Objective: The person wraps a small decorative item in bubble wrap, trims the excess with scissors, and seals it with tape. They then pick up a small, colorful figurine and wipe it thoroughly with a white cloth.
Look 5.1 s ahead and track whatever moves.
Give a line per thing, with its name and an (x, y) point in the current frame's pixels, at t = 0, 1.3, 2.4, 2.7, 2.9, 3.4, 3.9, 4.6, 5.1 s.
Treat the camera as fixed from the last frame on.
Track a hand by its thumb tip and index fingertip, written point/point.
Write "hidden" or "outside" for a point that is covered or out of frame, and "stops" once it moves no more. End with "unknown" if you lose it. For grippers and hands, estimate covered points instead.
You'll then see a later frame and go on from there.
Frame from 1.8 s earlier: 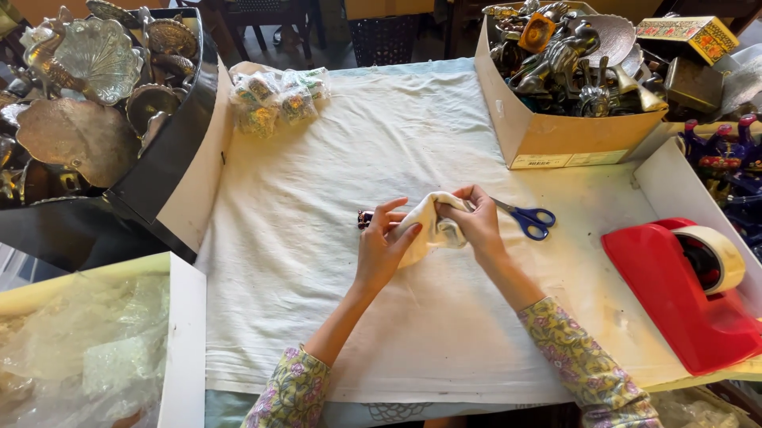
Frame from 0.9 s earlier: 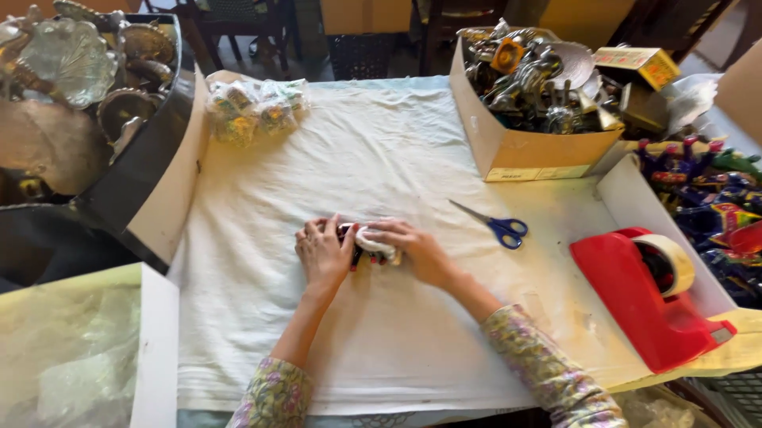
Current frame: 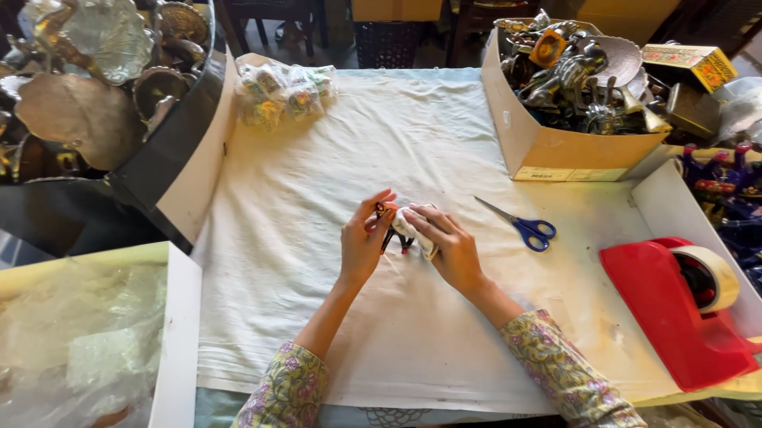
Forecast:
white wiping cloth: (414, 229) (427, 238) (429, 229) (416, 226) (422, 226) (412, 234) (407, 234) (434, 222) (443, 227)
right hand: (427, 238)/(406, 213) (431, 252)/(413, 242) (436, 240)/(422, 220) (426, 235)/(411, 205) (437, 240)/(412, 213) (417, 253)/(395, 239) (411, 247)/(393, 231) (441, 231)/(421, 205) (439, 235)/(434, 228)

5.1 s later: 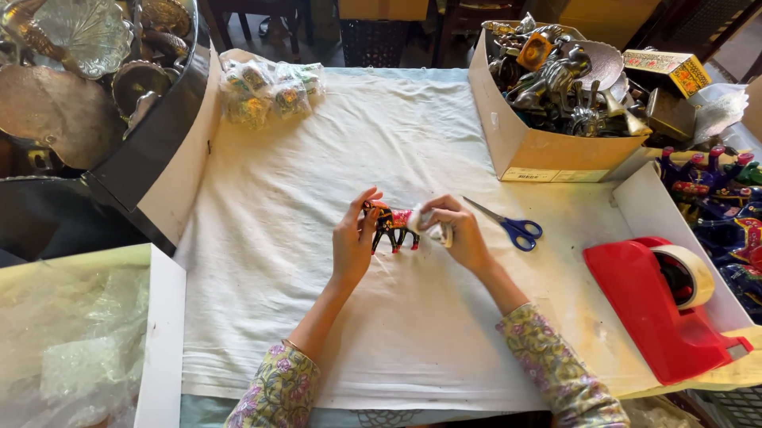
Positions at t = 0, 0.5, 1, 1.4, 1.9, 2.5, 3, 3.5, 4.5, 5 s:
painted black horse figurine: (392, 222) (387, 215) (384, 208) (396, 222) (369, 226) (375, 243) (394, 229) (393, 229) (383, 231) (363, 224)
white wiping cloth: (432, 225) (427, 206) (449, 201) (427, 230) (388, 229) (381, 220) (414, 201) (418, 220) (405, 225) (378, 229)
left hand: (374, 210)/(373, 187) (356, 200)/(346, 182) (355, 200)/(346, 182) (373, 208)/(383, 192) (348, 204)/(387, 197) (357, 207)/(393, 197) (352, 205)/(384, 192) (352, 206)/(386, 195) (347, 208)/(381, 197) (346, 209)/(383, 198)
right hand: (428, 233)/(423, 226) (426, 208)/(414, 198) (444, 205)/(449, 188) (414, 217)/(402, 203) (396, 239)/(388, 200) (382, 250)/(372, 215) (427, 214)/(404, 200) (434, 228)/(415, 219) (419, 232)/(407, 231) (395, 249)/(381, 241)

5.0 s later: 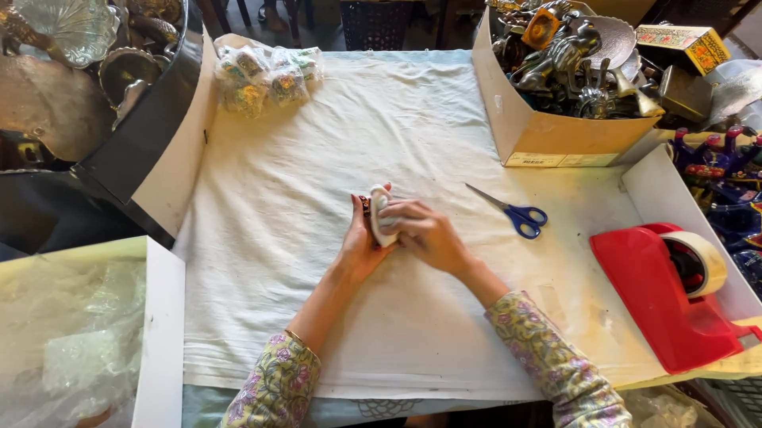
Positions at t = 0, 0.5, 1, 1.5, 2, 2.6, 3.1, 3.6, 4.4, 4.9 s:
painted black horse figurine: (368, 212) (389, 205) (395, 231) (396, 214) (395, 220) (402, 213) (404, 211) (401, 208) (410, 197) (414, 202)
white wiping cloth: (382, 216) (417, 214) (439, 232) (410, 200) (397, 208) (414, 196) (435, 195) (441, 199) (446, 182) (454, 193)
left hand: (350, 197)/(388, 185) (402, 208)/(359, 171) (368, 188)/(364, 178) (375, 199)/(392, 196) (365, 200)/(394, 198) (389, 215)/(387, 190) (390, 214)/(386, 190) (389, 213)/(381, 176) (412, 224)/(397, 185) (409, 226)/(405, 187)
right hand: (400, 236)/(385, 229) (441, 184)/(409, 187) (430, 234)/(416, 215) (417, 217)/(408, 186) (413, 235)/(395, 226) (428, 213)/(410, 201) (443, 204)/(429, 197) (450, 203)/(440, 195) (443, 184)/(445, 160) (456, 197)/(445, 182)

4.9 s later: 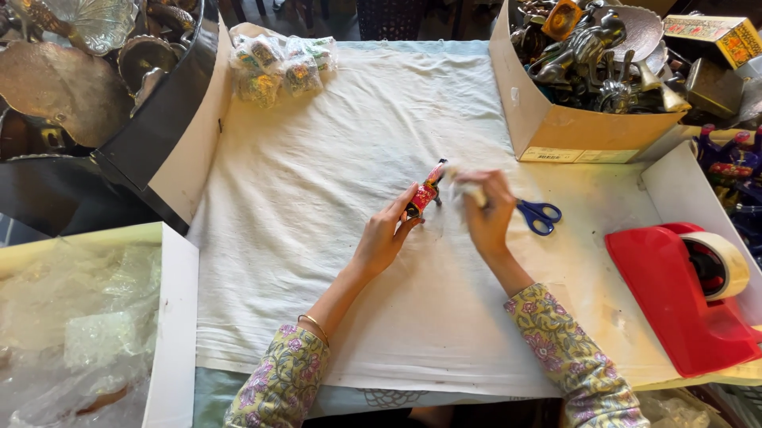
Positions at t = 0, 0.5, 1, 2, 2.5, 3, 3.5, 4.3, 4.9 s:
painted black horse figurine: (424, 195) (426, 190) (424, 192) (419, 195) (413, 205) stops
white wiping cloth: (466, 188) (431, 200) (431, 200) (449, 195) (442, 190) (455, 185) (460, 186) (460, 188) (448, 199)
left hand: (418, 220)/(416, 179) (415, 220)/(413, 183) (415, 224)/(413, 184) (411, 219)/(412, 182) (415, 235)/(425, 200) (422, 231)/(396, 184) stops
right hand: (467, 192)/(458, 176) (432, 216)/(426, 192) (432, 218)/(427, 193) (447, 203)/(442, 188) (445, 205)/(436, 184) (458, 198)/(444, 184) (466, 200)/(448, 187) (455, 199)/(447, 188) (447, 213)/(443, 205)

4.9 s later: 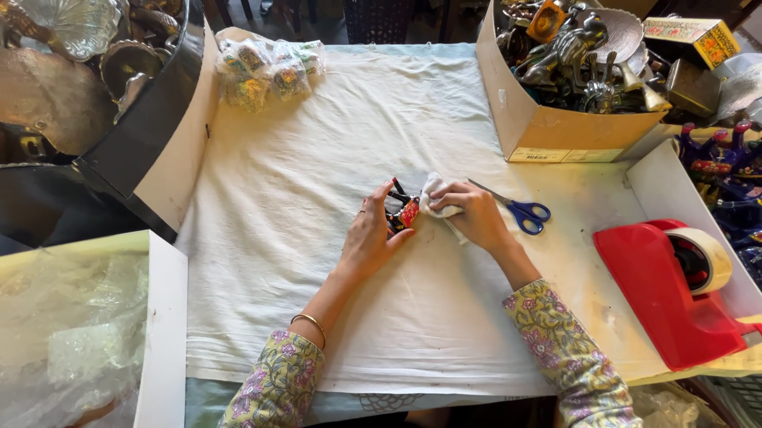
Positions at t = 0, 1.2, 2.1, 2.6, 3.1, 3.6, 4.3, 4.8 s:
white wiping cloth: (439, 200) (435, 184) (445, 188) (437, 191) (446, 198) (408, 214) (430, 201) (420, 213)
left hand: (413, 233)/(388, 181) (414, 232)/(390, 182) (415, 233)/(391, 183) (414, 233)/(390, 183) (415, 233)/(391, 182) (413, 240)/(388, 182) (422, 245)/(388, 180) (405, 222)/(362, 164)
right hand: (439, 213)/(434, 206) (440, 204)/(416, 189) (448, 215)/(425, 199) (444, 206)/(428, 187) (444, 208)/(435, 197) (412, 236)/(397, 217) (426, 208)/(420, 191) (409, 224)/(407, 196)

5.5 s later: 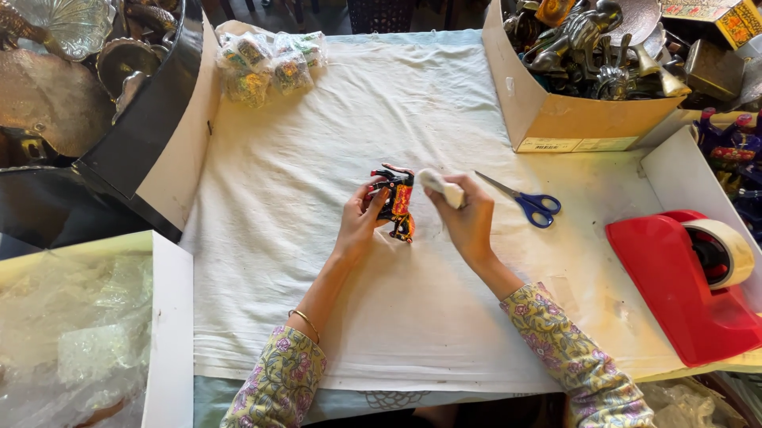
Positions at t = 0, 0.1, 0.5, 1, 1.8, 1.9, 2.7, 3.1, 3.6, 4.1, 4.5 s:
painted black horse figurine: (398, 202) (397, 209) (405, 208) (426, 215) (394, 186) (409, 187) (389, 205) (388, 206) (387, 194) stops
white wiping cloth: (441, 188) (417, 192) (425, 187) (443, 202) (421, 206) (423, 213) (414, 186) (412, 190) (407, 198) (424, 214) (407, 200)
left hand: (384, 191)/(387, 177) (387, 191)/(390, 177) (389, 193)/(389, 176) (415, 209)/(396, 175) (399, 197)/(376, 164) (421, 215)/(393, 162) (382, 192)/(384, 182) (376, 190)/(378, 180) (371, 187)/(371, 174) stops
right hand: (428, 190)/(437, 183) (404, 211)/(403, 185) (420, 181)/(409, 166) (456, 164)/(435, 169) (448, 165)/(413, 167) (447, 164)/(405, 173) (399, 209)/(405, 175) (419, 217)/(395, 190) (398, 216)/(398, 203) (417, 224)/(406, 209) (406, 218)/(398, 203)

